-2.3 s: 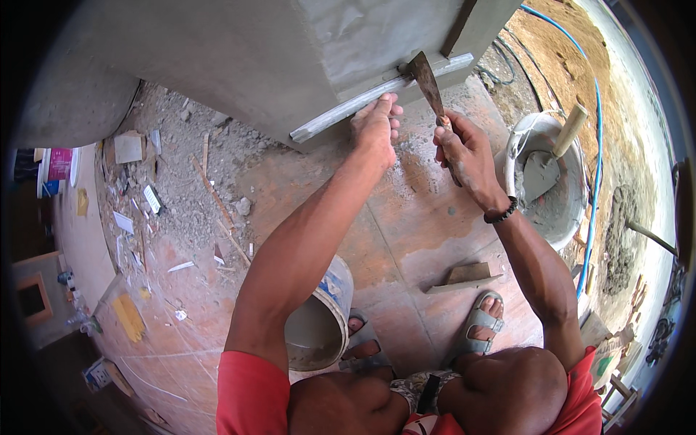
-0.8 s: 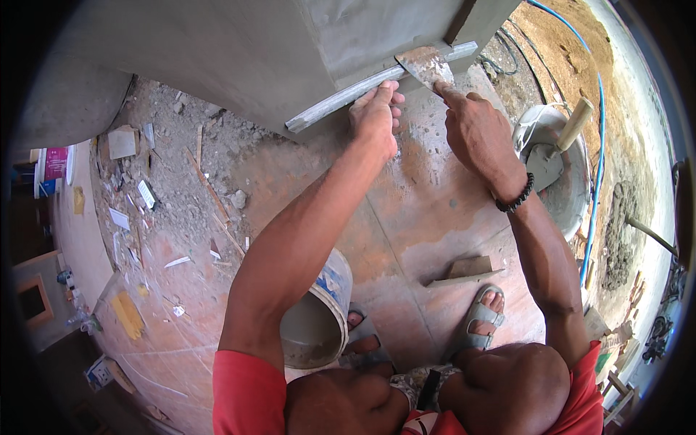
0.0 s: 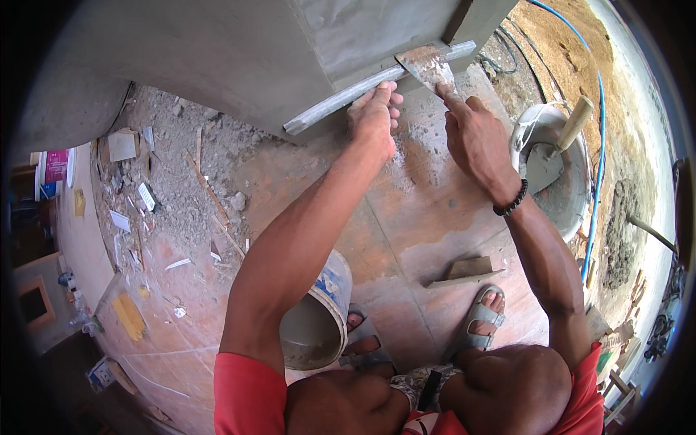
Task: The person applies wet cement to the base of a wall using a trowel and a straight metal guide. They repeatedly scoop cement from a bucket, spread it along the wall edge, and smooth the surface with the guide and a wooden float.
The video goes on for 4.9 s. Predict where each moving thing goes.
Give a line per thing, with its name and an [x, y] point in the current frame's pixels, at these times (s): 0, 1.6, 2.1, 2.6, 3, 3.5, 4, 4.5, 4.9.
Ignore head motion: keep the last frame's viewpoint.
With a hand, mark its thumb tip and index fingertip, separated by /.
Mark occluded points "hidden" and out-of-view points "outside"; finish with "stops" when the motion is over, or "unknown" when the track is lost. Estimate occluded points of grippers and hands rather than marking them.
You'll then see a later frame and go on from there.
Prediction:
metal putty knife: [436, 79] [450, 74] [449, 74] [434, 84] [463, 91] [456, 86] [453, 80] [447, 83] [444, 83]
right hand: [455, 116]/[445, 87] [474, 111]/[458, 83] [472, 109]/[457, 82] [455, 120]/[441, 94] [474, 131]/[469, 99] [469, 124]/[466, 95] [468, 119]/[464, 90] [462, 118]/[455, 93] [468, 116]/[458, 93]

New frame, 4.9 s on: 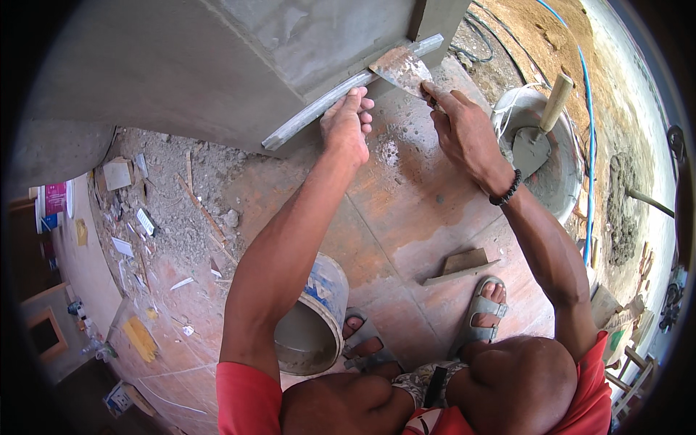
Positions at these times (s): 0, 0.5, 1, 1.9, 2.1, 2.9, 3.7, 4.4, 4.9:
metal putty knife: [413, 80] [409, 75] [410, 86] [410, 74] [407, 101] [554, 177] [519, 171] [542, 180] [420, 93]
left hand: [355, 89]/[365, 91] [356, 89]/[365, 91] [355, 89]/[364, 90] [357, 87]/[365, 90] [355, 89]/[364, 92] [336, 89]/[345, 90] [329, 90]/[338, 91] [333, 94]/[343, 95] [357, 89]/[365, 91]
right hand: [441, 111]/[428, 89] [431, 106]/[423, 87] [433, 125]/[421, 99] [435, 108]/[419, 87] [438, 126]/[420, 104] [575, 194]/[566, 192] [535, 183]/[536, 185] [560, 185]/[551, 190] [436, 124]/[424, 102]

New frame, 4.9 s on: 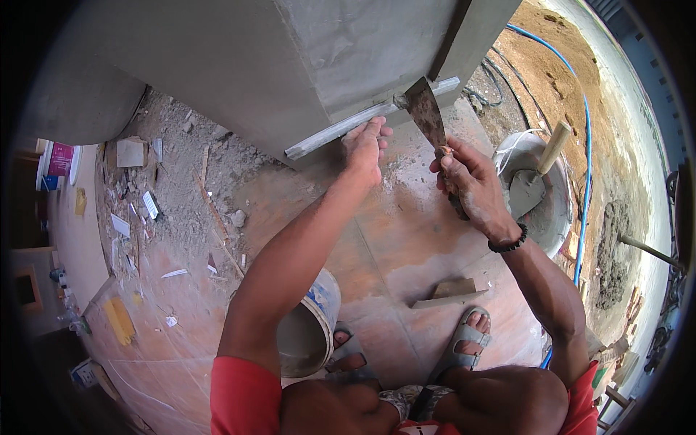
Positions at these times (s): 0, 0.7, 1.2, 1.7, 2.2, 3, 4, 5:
metal putty knife: [434, 128] [397, 124] [393, 132] [407, 118] [400, 117] [410, 111] [410, 122] [417, 125]
right hand: [444, 157]/[436, 136] [410, 161]/[407, 133] [413, 168]/[403, 143] [425, 155]/[413, 125] [421, 151]/[409, 124] [419, 154]/[414, 120] [433, 161]/[419, 131] [442, 156]/[425, 134]

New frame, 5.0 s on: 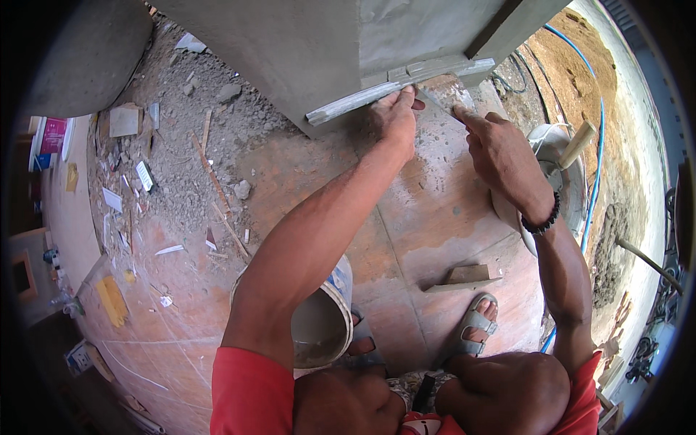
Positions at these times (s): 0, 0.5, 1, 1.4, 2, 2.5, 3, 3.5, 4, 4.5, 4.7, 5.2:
metal putty knife: [452, 101] [432, 92] [440, 109] [434, 90] [421, 104] [444, 88] [441, 89] [461, 112] [464, 111] [408, 96] [402, 99] [394, 105]
left hand: [411, 87]/[419, 93] [412, 89]/[420, 92] [407, 93]/[416, 94] [410, 96]/[420, 96] [408, 95]/[412, 92] [414, 90]/[418, 104] [411, 88]/[420, 99] [409, 91]/[415, 97] [413, 87]/[420, 90] [410, 91]/[421, 88] [408, 95]/[415, 91] [406, 104]/[412, 93]
right hand: [477, 137]/[460, 111] [447, 135]/[438, 103] [468, 146]/[448, 122] [454, 135]/[441, 100] [443, 141]/[428, 112] [461, 129]/[451, 98] [457, 128]/[447, 98] [494, 154]/[475, 124] [501, 148]/[474, 120] [427, 138]/[414, 108] [417, 138]/[405, 109] [407, 143]/[396, 114]

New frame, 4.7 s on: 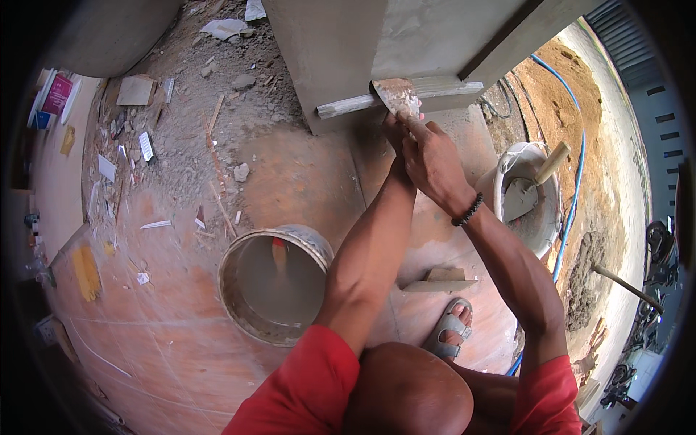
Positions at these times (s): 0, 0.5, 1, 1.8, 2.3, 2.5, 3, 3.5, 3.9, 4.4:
metal putty knife: [401, 105] [394, 111] [397, 112] [396, 110] [422, 117] [405, 110] [394, 108] [429, 107] [451, 127] [411, 104]
right hand: [410, 140]/[402, 115] [400, 145]/[394, 119] [400, 142]/[400, 135] [402, 146]/[397, 129] [428, 157]/[424, 131] [410, 148]/[404, 123] [402, 143]/[394, 120] [433, 139]/[427, 116] [457, 158]/[449, 136] [416, 141]/[413, 116]

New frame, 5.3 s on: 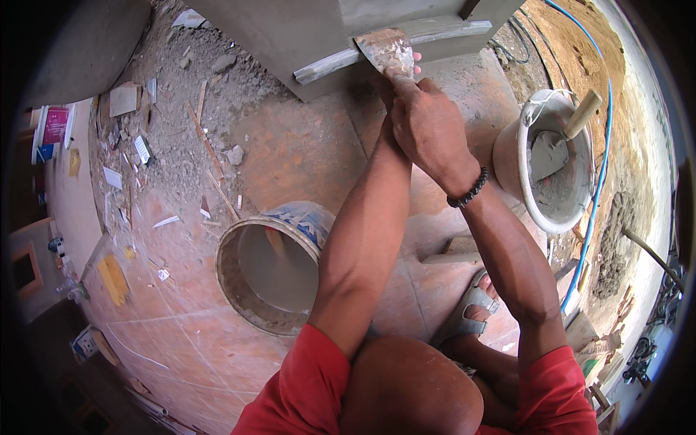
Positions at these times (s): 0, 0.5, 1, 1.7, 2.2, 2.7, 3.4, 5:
metal putty knife: [391, 60] [392, 60] [455, 55] [406, 57] [445, 48] [452, 46] [454, 51] [458, 49]
left hand: [396, 63]/[406, 51] [406, 67]/[408, 51] [407, 44]/[414, 48] [385, 49]/[400, 44] [404, 43]/[410, 48] stops
right hand: [403, 103]/[395, 75] [402, 103]/[393, 74] [459, 93]/[452, 65] [417, 97]/[408, 70] [462, 83]/[449, 59] [468, 87]/[459, 57] [474, 85]/[458, 61] [480, 83]/[468, 62]

